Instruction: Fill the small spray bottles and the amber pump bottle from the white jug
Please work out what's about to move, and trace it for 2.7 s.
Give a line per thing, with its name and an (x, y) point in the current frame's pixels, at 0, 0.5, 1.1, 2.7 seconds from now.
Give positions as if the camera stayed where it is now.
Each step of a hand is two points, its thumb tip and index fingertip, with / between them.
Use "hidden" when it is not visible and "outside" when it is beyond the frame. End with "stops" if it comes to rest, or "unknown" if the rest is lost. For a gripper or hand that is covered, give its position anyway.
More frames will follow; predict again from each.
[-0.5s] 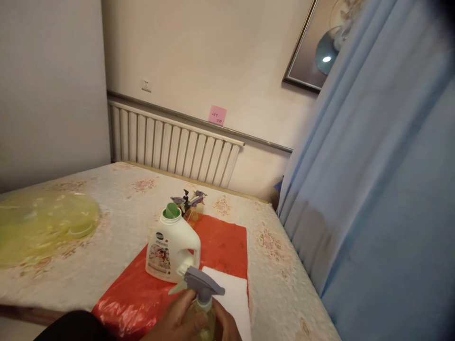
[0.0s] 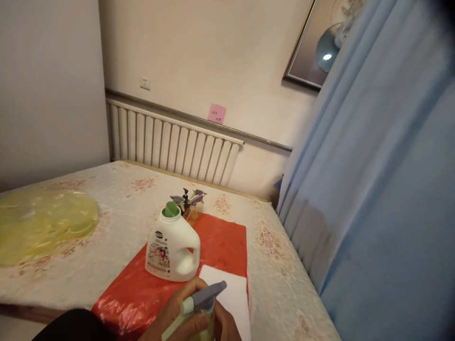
yellow translucent spray bottle: hidden (196, 332) (197, 336) (214, 268)
grey trigger spray head: (204, 296) (189, 259) (195, 247) (95, 274)
left hand: (209, 315)/(215, 306) (204, 274)/(205, 275) (210, 264)/(208, 278) (111, 278)/(114, 273)

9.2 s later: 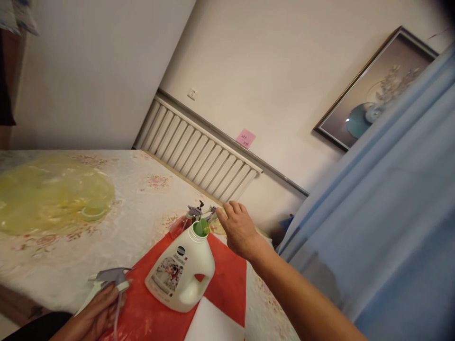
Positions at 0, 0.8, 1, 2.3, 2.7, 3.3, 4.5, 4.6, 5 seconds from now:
yellow translucent spray bottle: (221, 225) (222, 246) (227, 269) outside outside outside outside stops
grey trigger spray head: (110, 278) (128, 269) (133, 267) (207, 280) (211, 288) (209, 288) (218, 290) (221, 292) (226, 291)
right hand: (230, 231)/(217, 212) (217, 261)/(228, 231) (218, 284)/(230, 250) outside/(224, 309) outside/(218, 310) outside/(217, 312) outside/(219, 323) outside/(219, 317) outside/(219, 316)

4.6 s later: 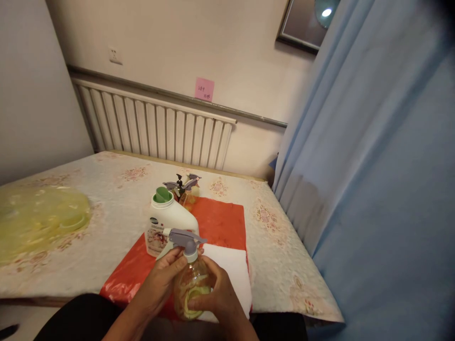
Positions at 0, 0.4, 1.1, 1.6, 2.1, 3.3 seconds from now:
yellow translucent spray bottle: (192, 289) (194, 289) (196, 290) (196, 289) (198, 290) (198, 301)
grey trigger spray head: (184, 240) (189, 238) (196, 240) (198, 239) (202, 238) (204, 250)
left hand: (189, 254)/(195, 246) (194, 257)/(198, 247) (194, 252)/(200, 248) (194, 252)/(200, 241) (199, 254)/(200, 243) (201, 259)/(206, 246)
right hand: (184, 315)/(192, 257) (186, 313)/(194, 255) (190, 310)/(194, 259) (193, 311)/(193, 265) (194, 310)/(194, 262) (199, 318)/(193, 269)

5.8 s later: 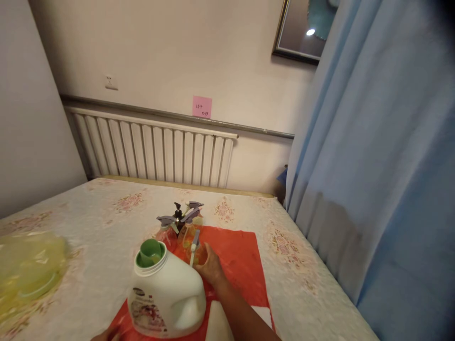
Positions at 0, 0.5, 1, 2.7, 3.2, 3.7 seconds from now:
white paper towel: (222, 325) outside outside outside stops
right hand: (192, 266)/(202, 243) (222, 303)/(220, 287) outside (258, 306)/(257, 340) stops

